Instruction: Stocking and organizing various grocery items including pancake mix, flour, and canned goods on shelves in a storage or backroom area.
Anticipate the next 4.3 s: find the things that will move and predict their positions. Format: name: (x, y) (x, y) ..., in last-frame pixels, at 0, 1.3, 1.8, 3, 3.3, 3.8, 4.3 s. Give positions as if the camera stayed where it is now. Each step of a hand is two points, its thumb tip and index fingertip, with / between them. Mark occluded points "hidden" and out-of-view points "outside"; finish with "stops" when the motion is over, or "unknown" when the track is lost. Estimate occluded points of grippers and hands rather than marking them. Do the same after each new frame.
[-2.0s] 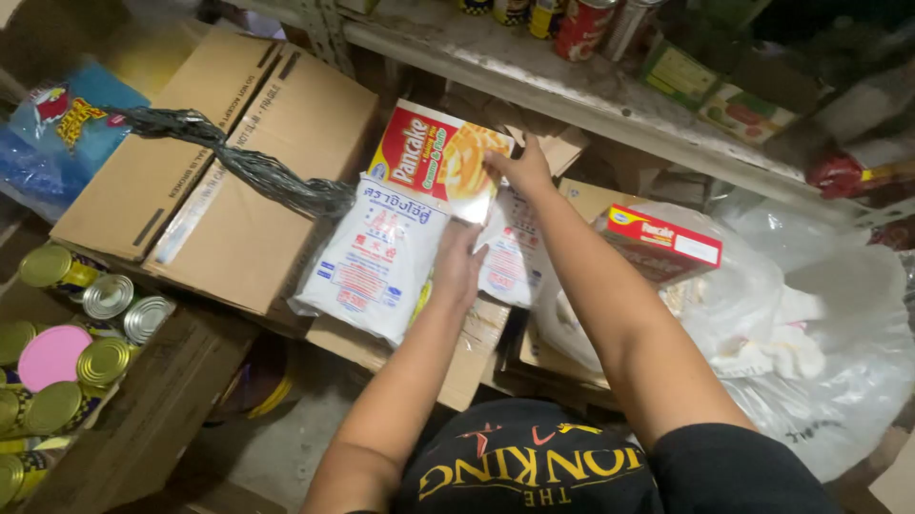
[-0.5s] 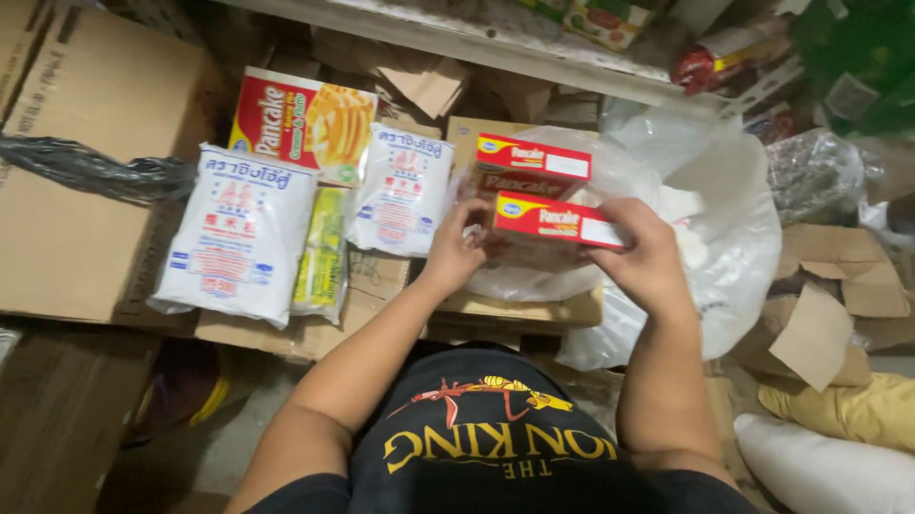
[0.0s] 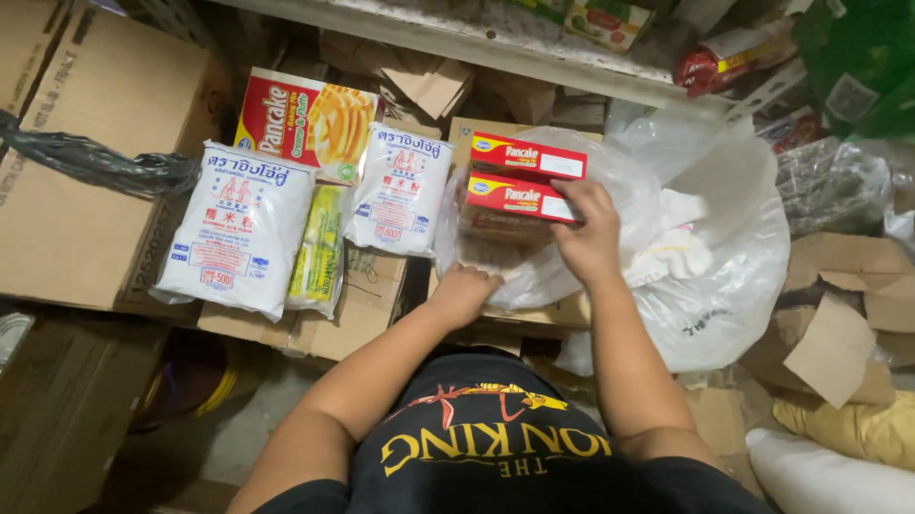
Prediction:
red pancake mix box: (520, 204) (534, 188) stops
red pancake mix box: (307, 126) (295, 121) (313, 122) (554, 251) (568, 240) (545, 234) (524, 224)
translucent white plastic bag: (526, 250) (551, 230) (551, 230) (551, 230) (541, 259) (551, 251) (552, 241)
left hand: (484, 296)/(496, 285) (379, 198)/(338, 167) (386, 204)/(343, 162) (495, 258)/(477, 213) (467, 271)/(426, 230) (441, 256)/(427, 230) (462, 248)/(438, 210)
right hand: (558, 225)/(556, 185) (324, 114)/(349, 71) (340, 108)/(362, 86) (570, 272)/(598, 236) (580, 266)/(613, 236) (566, 258)/(589, 229) (537, 252)/(609, 198)

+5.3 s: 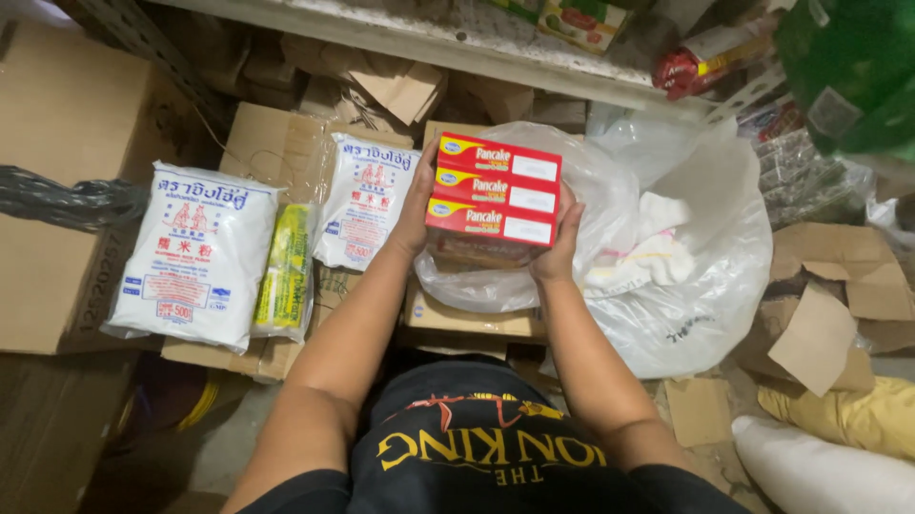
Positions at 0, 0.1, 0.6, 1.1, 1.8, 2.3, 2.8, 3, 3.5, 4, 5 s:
white rice flour bag: (367, 201) (367, 201) (367, 201) (374, 203) (388, 118) (705, 246) (631, 202) (577, 222) (555, 228) (559, 249) (559, 249)
translucent white plastic bag: (526, 243) (526, 243) (526, 243) (526, 243) (526, 243) (526, 243) (524, 254) (532, 256) (555, 252) (554, 243) (478, 292)
left hand: (423, 165)/(440, 138) (424, 164)/(440, 137) (418, 206)/(410, 171) (373, 178)/(317, 164) (360, 160)/(331, 133) (638, 280)/(627, 221) (586, 322)/(586, 293) (595, 341)/(594, 302) (614, 341)/(612, 288) (619, 337)/(621, 293) (206, 324)/(233, 344)
right hand: (586, 203)/(547, 170) (586, 204)/(550, 172) (575, 212)/(576, 166) (474, 248)/(479, 221) (518, 238)/(558, 189) (683, 269)/(694, 227) (624, 213)/(640, 192) (582, 207)/(578, 195) (572, 209)/(611, 168) (573, 236)/(593, 235) (279, 316)/(285, 310)

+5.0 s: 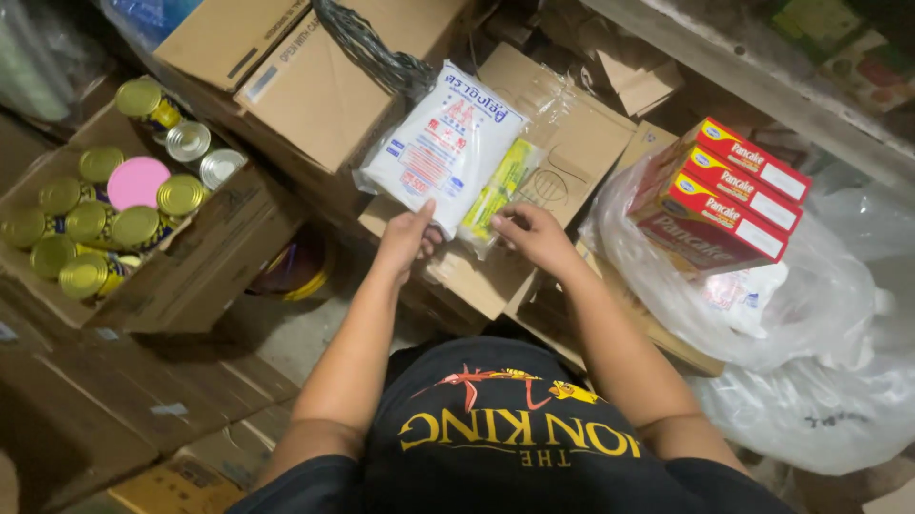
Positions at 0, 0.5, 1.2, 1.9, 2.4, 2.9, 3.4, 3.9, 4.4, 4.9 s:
white rice flour bag: (442, 147) (505, 211) (872, 345) (770, 273) (759, 292) stops
yellow Don Frank packet: (500, 190) (500, 190) (500, 190) (500, 190) (500, 190) (500, 190) (500, 190) (448, 172) (438, 183) (493, 192)
translucent white plastic bag: (736, 271) (736, 271) (768, 284) (763, 265) (769, 278) (751, 276) (783, 276) (742, 281) stops
left hand: (428, 204)/(434, 231) (544, 264)/(534, 264) (704, 361)/(716, 352) (712, 366)/(719, 351) (726, 364)/(735, 350) (737, 361)/(746, 348) (718, 337)/(748, 316) (435, 214)/(440, 232) (408, 210)/(423, 215) (475, 233)/(466, 212)
right hand: (496, 224)/(497, 222) (551, 192)/(525, 182) outside/(900, 319) (779, 262)/(800, 245) (830, 270)/(872, 250) (798, 342)/(800, 339) (907, 330)/outside (535, 207)/(558, 165) (472, 186)/(505, 161) (564, 244)/(568, 202)

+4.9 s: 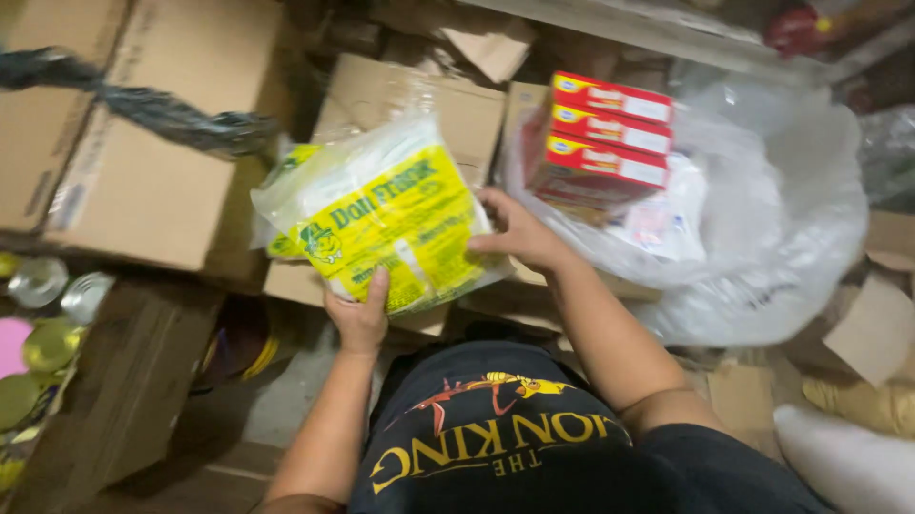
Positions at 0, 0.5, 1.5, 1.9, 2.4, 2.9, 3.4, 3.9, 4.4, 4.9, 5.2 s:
yellow Don Frank packet: (386, 221) (778, 229) (729, 183) (731, 177) (734, 183) (725, 183) (719, 186) (697, 174) (702, 177) (697, 197) (697, 197)
translucent white plastic bag: (650, 207) (650, 207) (653, 209) (685, 202) (666, 201) (664, 189) (691, 194) (643, 189) (665, 186) (661, 184) (672, 190)
left hand: (382, 272)/(366, 254) (654, 230)/(653, 209) (644, 283)/(643, 279) (738, 267)/(798, 191) (726, 266)/(782, 202) (725, 267)/(757, 202) (729, 257)/(755, 195) (708, 233)/(732, 210) (715, 252)/(734, 207) (593, 257)/(607, 239) (537, 239)/(537, 214)
right hand: (467, 251)/(458, 207) (816, 266)/(813, 213) (744, 181)/(768, 146) (746, 174)/(780, 145) (758, 157)/(778, 139) (776, 124)/(787, 109) (792, 182)/(829, 153) (729, 221)/(716, 210) (771, 218)/(764, 214) (747, 222)/(793, 187) (723, 200)/(782, 161)

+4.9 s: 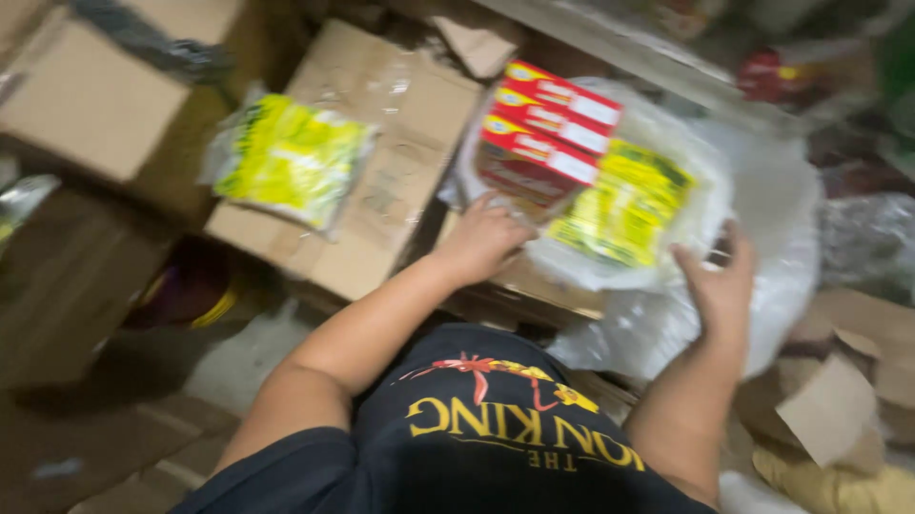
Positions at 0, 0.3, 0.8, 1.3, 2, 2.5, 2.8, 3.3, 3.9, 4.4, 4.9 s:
yellow Don Frank packet: (290, 157) (290, 157) (305, 180) (306, 172) (429, 224) (674, 242) (661, 241) (657, 209) (668, 217) (670, 215) (662, 200)
translucent white plastic bag: (593, 193) (605, 203) (598, 212) (598, 212) (598, 212) (598, 212) (598, 212) (598, 212) (602, 207) (600, 214) (626, 218)
left hand: (515, 253)/(532, 238) (454, 220)/(455, 195) (267, 213)/(298, 236) (285, 201)/(301, 213) (360, 213)/(376, 224) (608, 226)/(616, 189) (591, 216)/(618, 180) (591, 213)/(621, 182) (644, 280)/(681, 250) (651, 271)/(687, 243) (652, 277)/(647, 258)
right hand: (677, 249)/(728, 223) (654, 221)/(715, 192) (539, 185)/(547, 170) (391, 224)/(391, 208) (530, 253)/(487, 208) (711, 292)/(685, 248) (722, 280)/(694, 254) (703, 222)/(705, 199) (732, 248)/(756, 240) (703, 286)/(699, 300) (759, 273)/(756, 285)

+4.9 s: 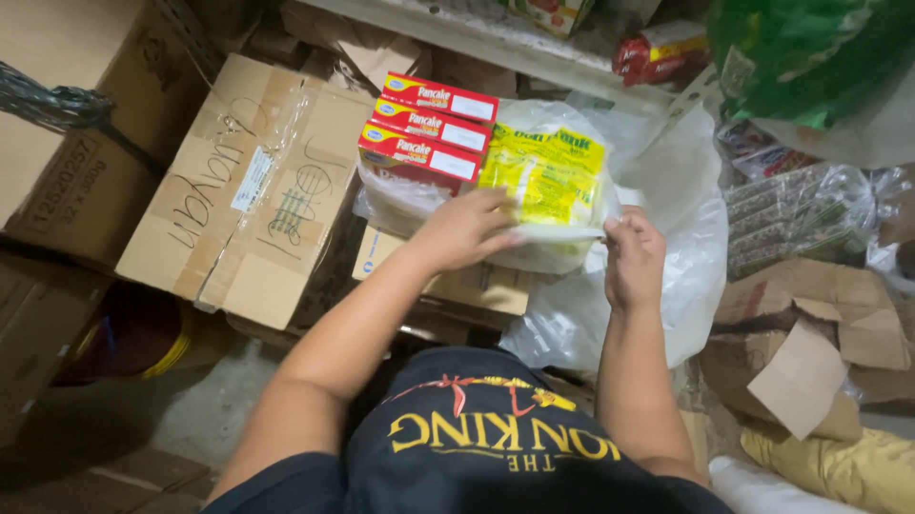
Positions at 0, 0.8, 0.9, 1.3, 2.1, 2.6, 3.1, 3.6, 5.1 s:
translucent white plastic bag: (486, 193) (485, 192) (479, 188) (472, 177) (460, 182) (467, 180) (450, 168) (446, 157) (427, 113)
left hand: (514, 242)/(509, 226) (374, 191)/(381, 176) (357, 184)/(360, 152) (320, 100)/(330, 103) (359, 92)/(371, 98) (366, 60)/(371, 60) (312, 56)/(307, 44) (388, 149)/(370, 98) (351, 48)/(347, 56)
right hand: (607, 224)/(607, 235) (613, 197)/(610, 191) (610, 186)/(599, 182) (591, 167)/(579, 165) (588, 186)/(584, 178) (638, 168)/(633, 151) (596, 177)/(624, 153) (538, 178)/(561, 138) (376, 117)/(382, 67)

